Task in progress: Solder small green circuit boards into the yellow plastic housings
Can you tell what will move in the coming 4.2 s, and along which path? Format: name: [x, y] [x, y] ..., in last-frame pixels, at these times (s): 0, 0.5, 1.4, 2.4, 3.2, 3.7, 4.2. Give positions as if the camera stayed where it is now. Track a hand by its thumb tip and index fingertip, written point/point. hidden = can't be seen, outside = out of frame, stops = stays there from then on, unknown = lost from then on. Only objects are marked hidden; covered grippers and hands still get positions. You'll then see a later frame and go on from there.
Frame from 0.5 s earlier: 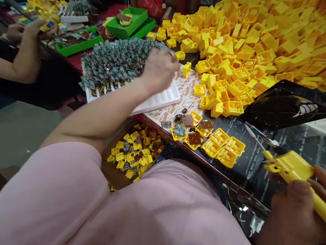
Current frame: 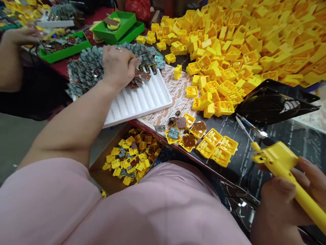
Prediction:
yellow soldering gun: [290, 170] [293, 167] [297, 168] outside [276, 186] [289, 188] [301, 190]
small green circuit board: [139, 63] [199, 92] [250, 159] hidden hidden hidden hidden
left hand: [137, 58]/[135, 59] [200, 83]/[193, 92] [226, 155]/[237, 148] [217, 136]/[214, 136] [215, 138]/[211, 138] [216, 138]/[210, 137] [221, 140]/[211, 138]

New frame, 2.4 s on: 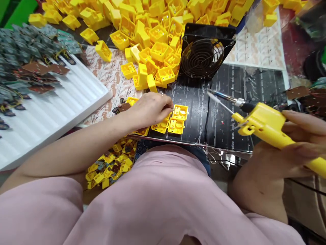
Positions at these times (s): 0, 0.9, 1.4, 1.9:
yellow soldering gun: [273, 133] [213, 134] [224, 130] [234, 127]
left hand: [168, 109]/[169, 110] [169, 112]/[167, 114] [170, 111]/[167, 113] [174, 111]/[167, 113]
right hand: [298, 150]/[295, 110] [206, 136]/[215, 140] unknown

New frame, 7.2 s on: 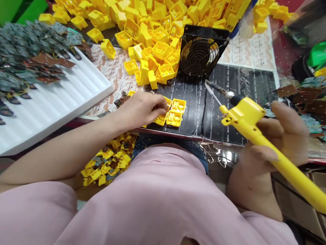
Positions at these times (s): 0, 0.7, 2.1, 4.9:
yellow soldering gun: [252, 129] [212, 139] [222, 130] [245, 119]
left hand: [163, 110]/[165, 111] [163, 117]/[162, 119] [168, 118]/[165, 117] [110, 134]/[118, 136]
right hand: [257, 149]/[282, 106] [204, 144]/[209, 143] [214, 135]/[220, 124] [261, 142]/[258, 111]

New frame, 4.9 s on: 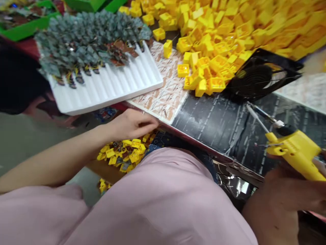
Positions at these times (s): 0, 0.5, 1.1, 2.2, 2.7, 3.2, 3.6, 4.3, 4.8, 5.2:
yellow soldering gun: [306, 160] outside [272, 132] [250, 106] [243, 117] [241, 108] [243, 109] [267, 123] [254, 126] [254, 120]
yellow plastic housing: hidden hidden [201, 117] [199, 128] stops
yellow plastic housing: hidden hidden [237, 104] [236, 106] [215, 117] stops
yellow plastic housing: hidden hidden [215, 108] [213, 109] [200, 105] [195, 110] [200, 112] [202, 110] stops
yellow plastic housing: hidden hidden hidden [178, 93] [178, 93] [178, 93] [178, 93] [179, 110] [183, 115] [186, 120]
yellow plastic housing: hidden hidden hidden hidden hidden [194, 90] [194, 90] [194, 90] [194, 90] [182, 97]
left hand: [155, 124]/[157, 127] [221, 83]/[221, 77] [205, 111]/[209, 108] [212, 116]/[210, 102] [199, 102]/[202, 102] [188, 104]/[198, 109] [192, 107]/[194, 104] [173, 122]/[182, 121] [185, 125]/[180, 110] [178, 102]/[184, 90]
right hand: outside/[325, 157] [325, 162]/outside [244, 136]/[256, 123] [228, 118]/[229, 108] [241, 126]/[230, 118] [229, 129]/[227, 113] [227, 127]/[229, 114] [240, 134]/[246, 124] [226, 137]/[235, 127] [226, 131]/[235, 119]

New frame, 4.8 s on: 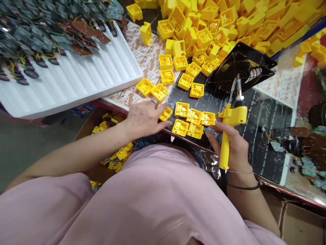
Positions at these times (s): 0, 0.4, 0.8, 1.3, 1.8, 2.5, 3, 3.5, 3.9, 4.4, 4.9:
yellow soldering gun: [229, 125] [229, 119] [231, 118] [234, 123] [234, 124] [209, 123] [215, 117] [225, 121] [205, 108] [209, 109] [213, 117]
small green circuit board: hidden hidden hidden hidden hidden hidden hidden [91, 1] [175, 101] [183, 110] [157, 110]
yellow plastic housing: [166, 114] [168, 119] [168, 119] [168, 119] [168, 119] [173, 121] [165, 118] stops
yellow plastic housing: [160, 92] [163, 94] [166, 98] [173, 104] [173, 104] [175, 105] stops
yellow plastic housing: [145, 87] [146, 88] [147, 88] [149, 89] [155, 105] [184, 121] [204, 131] stops
left hand: [168, 123]/[163, 107] [160, 100]/[166, 86] [160, 97]/[172, 95] [147, 91]/[157, 88] [147, 111]/[166, 105] [174, 133]/[187, 107] [164, 91]/[169, 84] outside [178, 99]/[178, 96] [181, 110]/[185, 101] [164, 100]/[165, 102]
right hand: [206, 135]/[213, 126] [206, 129]/[213, 118] [208, 127]/[215, 117] [208, 130]/[219, 119] [210, 132]/[219, 121] [184, 143]/[196, 124] [192, 135]/[202, 117] [209, 127]/[218, 113] [183, 116]/[178, 106] [189, 114]/[190, 112] unknown

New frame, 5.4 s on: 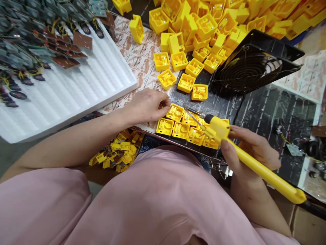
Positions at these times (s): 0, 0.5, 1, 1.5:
yellow soldering gun: [225, 138] [205, 133] [210, 133] [220, 132]
right hand: [217, 140]/[236, 129] [195, 136]/[206, 140] [199, 134]/[209, 139] [212, 134]/[221, 135]

